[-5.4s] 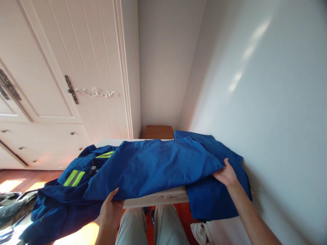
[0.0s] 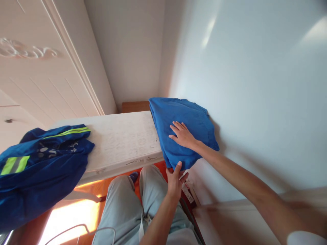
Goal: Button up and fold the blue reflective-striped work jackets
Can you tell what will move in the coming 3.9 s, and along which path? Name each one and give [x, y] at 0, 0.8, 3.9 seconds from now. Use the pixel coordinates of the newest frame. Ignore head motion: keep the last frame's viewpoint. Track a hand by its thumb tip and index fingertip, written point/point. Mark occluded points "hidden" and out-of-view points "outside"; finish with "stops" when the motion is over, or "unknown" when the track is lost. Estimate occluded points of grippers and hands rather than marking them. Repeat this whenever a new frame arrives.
left hand: [180, 162]/[176, 163] [192, 161]/[191, 163] unknown
right hand: [170, 136]/[171, 126] [187, 134]/[188, 125] unknown

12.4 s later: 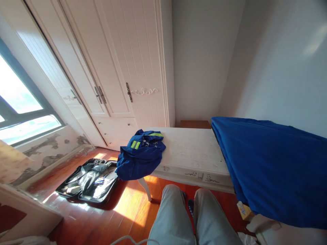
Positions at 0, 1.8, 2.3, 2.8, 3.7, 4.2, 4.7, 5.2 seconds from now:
blue reflective-striped jacket with white logo: [141, 154] [141, 154] [141, 154] [141, 154] [172, 156] [187, 148] [181, 146] [176, 152]

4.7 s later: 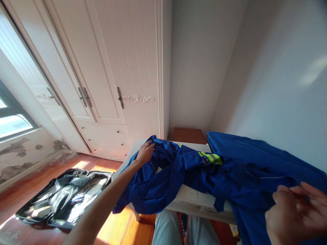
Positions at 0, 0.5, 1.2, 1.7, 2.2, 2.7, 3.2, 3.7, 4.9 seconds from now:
blue reflective-striped jacket with white logo: [179, 171] [172, 172] [183, 174] [178, 177] [180, 181] [176, 180] [171, 171] [170, 172] [167, 180]
left hand: [154, 148]/[156, 144] [162, 167]/[168, 166] [147, 161]/[148, 158] [142, 165]/[139, 164] [150, 157]/[144, 149] [152, 142]/[150, 142] [150, 129]/[147, 125] [148, 186]/[140, 176] [118, 218]/[123, 211]
right hand: [280, 182]/[300, 178] [185, 163]/[182, 166] [229, 136]/[230, 133] [198, 159]/[197, 160] [207, 125]/[213, 114] [227, 163]/[226, 161] [220, 154]/[215, 147] [208, 172]/[208, 162] [210, 157]/[208, 153]

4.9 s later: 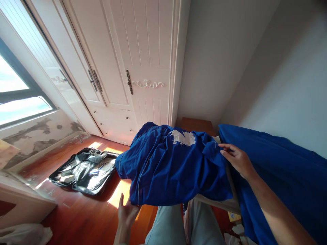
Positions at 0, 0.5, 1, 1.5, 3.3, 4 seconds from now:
blue reflective-striped jacket with white logo: [174, 167] [183, 175] [183, 171] [188, 169] [195, 168] [193, 170]
left hand: [127, 193]/[132, 188] [118, 174]/[126, 174] [111, 173]/[113, 165] [211, 162]/[213, 155] unknown

